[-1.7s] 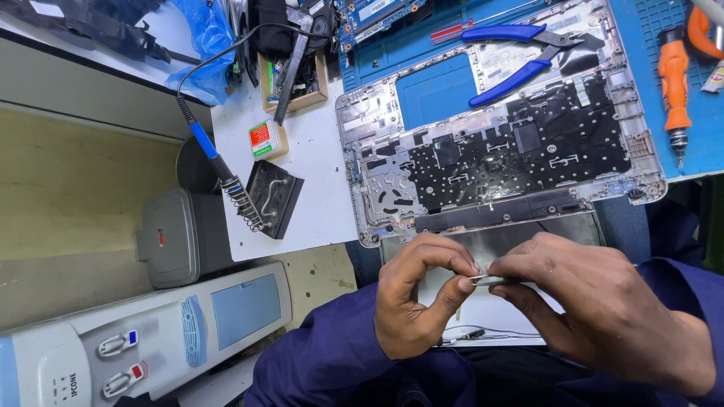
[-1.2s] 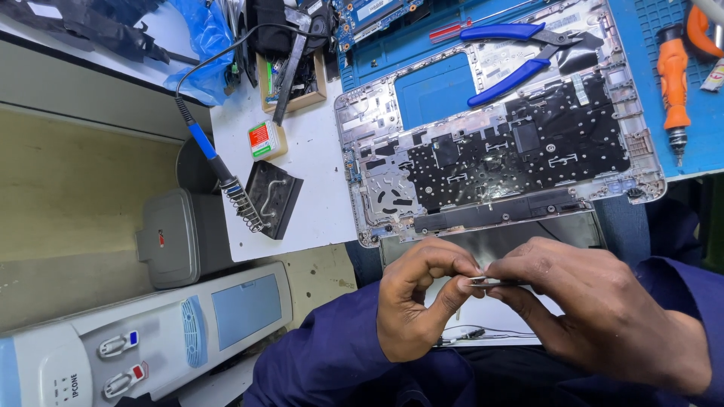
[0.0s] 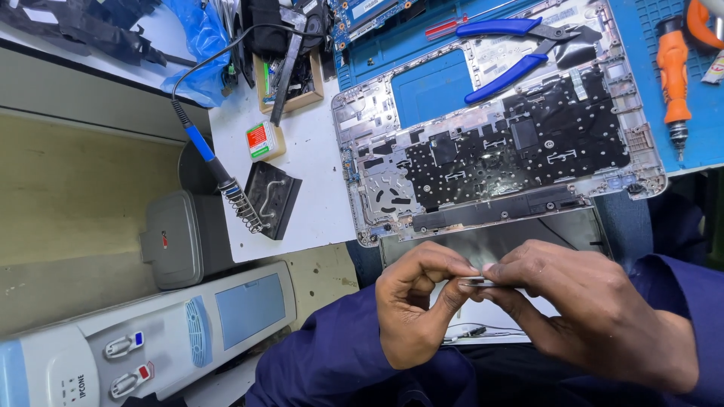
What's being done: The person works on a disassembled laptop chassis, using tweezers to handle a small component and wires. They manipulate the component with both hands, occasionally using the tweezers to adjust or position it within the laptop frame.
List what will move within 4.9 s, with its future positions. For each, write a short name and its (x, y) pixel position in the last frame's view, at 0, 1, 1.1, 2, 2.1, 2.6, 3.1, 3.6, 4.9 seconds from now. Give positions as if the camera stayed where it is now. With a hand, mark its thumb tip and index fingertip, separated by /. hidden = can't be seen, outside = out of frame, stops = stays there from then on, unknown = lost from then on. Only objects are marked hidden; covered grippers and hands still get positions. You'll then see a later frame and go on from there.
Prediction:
metal tweezers: (480, 282) (482, 284) (481, 284) (485, 281) (485, 279) (503, 278) (492, 278) (489, 276) (510, 283)
right hand: (483, 301)/(488, 281) (483, 299)/(495, 287) (483, 299)/(493, 284) (506, 280)/(511, 293) (502, 282)/(511, 293) (500, 293)/(501, 268) (505, 286)/(501, 269) (504, 281)/(507, 272) (496, 296)/(496, 264)

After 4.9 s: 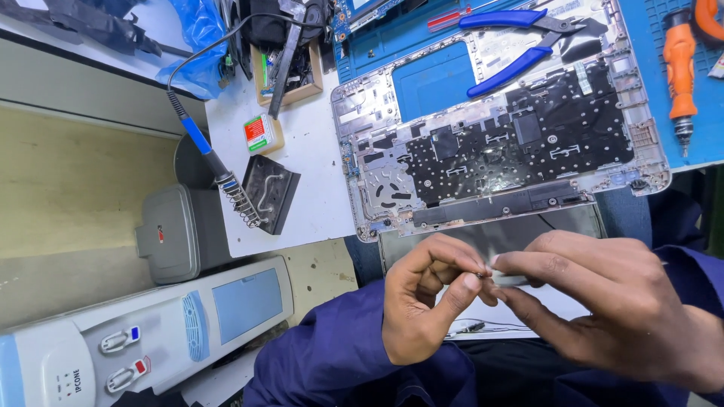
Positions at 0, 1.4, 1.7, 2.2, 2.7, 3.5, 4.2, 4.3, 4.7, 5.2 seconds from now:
metal tweezers: (511, 280) (546, 264) (544, 262) (557, 258) (569, 254) (538, 275) (530, 277) (530, 277) (524, 279) (533, 278)
small brass threaded insert: (485, 272) (487, 279) (487, 279) (495, 279) stops
left hand: (476, 278)/(478, 271) (478, 278)/(474, 274) (478, 279)/(477, 275) outside (500, 284)/(497, 276) (492, 275)/(496, 268) (500, 276)/(496, 270) (501, 277)/(495, 272) (496, 276)/(496, 276) (493, 279)/(497, 273)
right hand: (497, 293)/(498, 262) (496, 281)/(497, 282) (496, 281)/(496, 280) (526, 298)/(558, 258) (578, 277)/(575, 242) (544, 283)/(543, 264) (538, 285)/(536, 267) (537, 285)/(537, 267) (527, 280)/(541, 285) (537, 288)/(539, 270)

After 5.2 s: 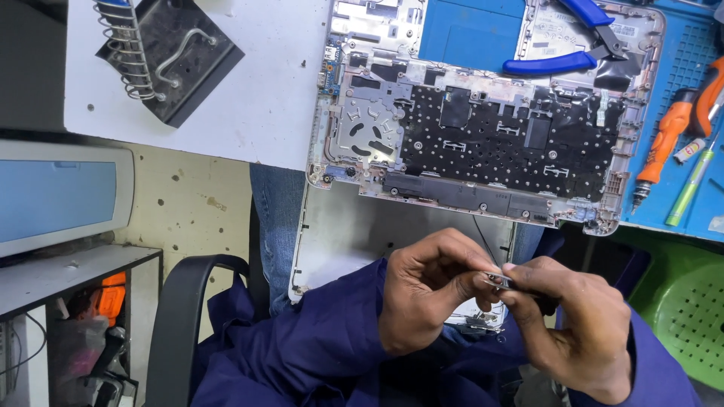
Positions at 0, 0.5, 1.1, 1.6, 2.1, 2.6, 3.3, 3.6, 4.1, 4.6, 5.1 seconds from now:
left hand: (489, 280)/(489, 273) (495, 282)/(491, 276) (496, 283)/(496, 274) (493, 282)/(497, 274) (498, 288)/(499, 275) stops
right hand: (505, 294)/(511, 277) (503, 291)/(515, 281) (510, 293)/(521, 281) (512, 296)/(523, 281) (508, 296)/(520, 278) (509, 298)/(514, 279) (510, 297)/(512, 285) (508, 299)/(511, 287) (508, 300)/(516, 295) (512, 302)/(517, 297) (509, 299)/(519, 304)

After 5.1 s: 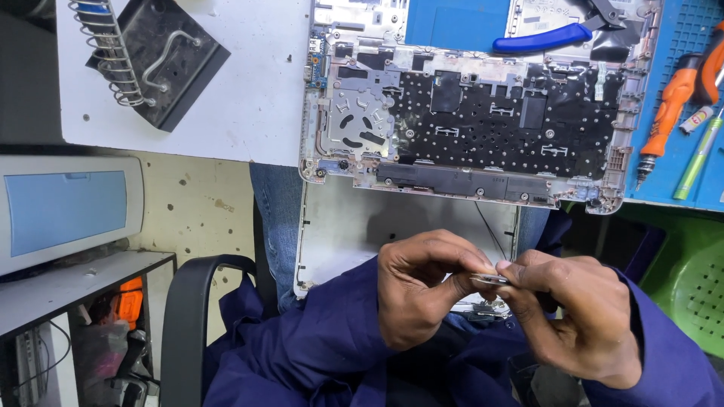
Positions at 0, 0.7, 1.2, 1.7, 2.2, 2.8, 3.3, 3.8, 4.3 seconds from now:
metal tweezers: (496, 279) (503, 281) (501, 282) (500, 283) (513, 288) (506, 287) (547, 292) (514, 289) (513, 285)
right hand: (504, 285)/(514, 289) (506, 293)/(511, 272) (506, 291)/(513, 281) (513, 286)/(526, 295) (515, 299)/(523, 278) (510, 291)/(520, 295) (539, 293)/(547, 274) (531, 286)/(520, 269) (527, 282)/(518, 267)

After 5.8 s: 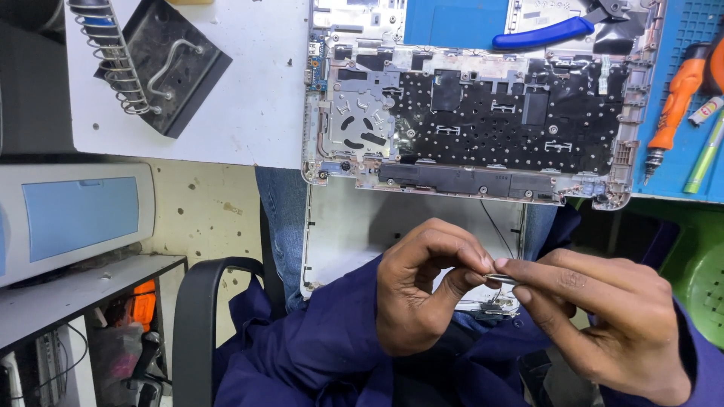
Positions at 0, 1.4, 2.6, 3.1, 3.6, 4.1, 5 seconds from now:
metal tweezers: (506, 279) (503, 281) (504, 284) (510, 283) (519, 301) (519, 295) (521, 289)
left hand: (488, 270)/(483, 265) (486, 275)/(478, 270) (479, 276)/(480, 265) (480, 277)/(483, 266) (470, 273)/(475, 263) (493, 277)/(490, 264) (494, 273)/(463, 236)
right hand: (516, 287)/(501, 269) (506, 287)/(507, 272) (514, 285)/(507, 265) (521, 290)/(513, 263) (526, 318)/(534, 287) (538, 303)/(532, 284) (536, 297)/(537, 283)

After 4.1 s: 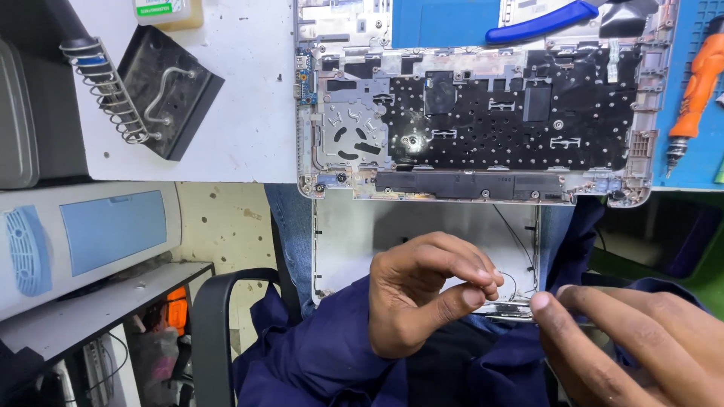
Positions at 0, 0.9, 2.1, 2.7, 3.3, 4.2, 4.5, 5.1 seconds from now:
metal tweezers: (520, 309) (524, 301) (513, 297) (508, 295) (512, 292) (511, 293) (509, 295) (503, 296)
left hand: (485, 295)/(481, 282) (489, 289)/(455, 250) (479, 293)/(425, 260) (479, 291)/(425, 264) (478, 290)/(427, 263) (483, 288)/(466, 277) stops
right hand: (542, 316)/(531, 298) (541, 309)/(540, 295) (526, 308)/(519, 278) (521, 302)/(515, 275) (527, 305)/(517, 272) (528, 307)/(519, 275) (527, 316)/(518, 277) (521, 321)/(509, 277)

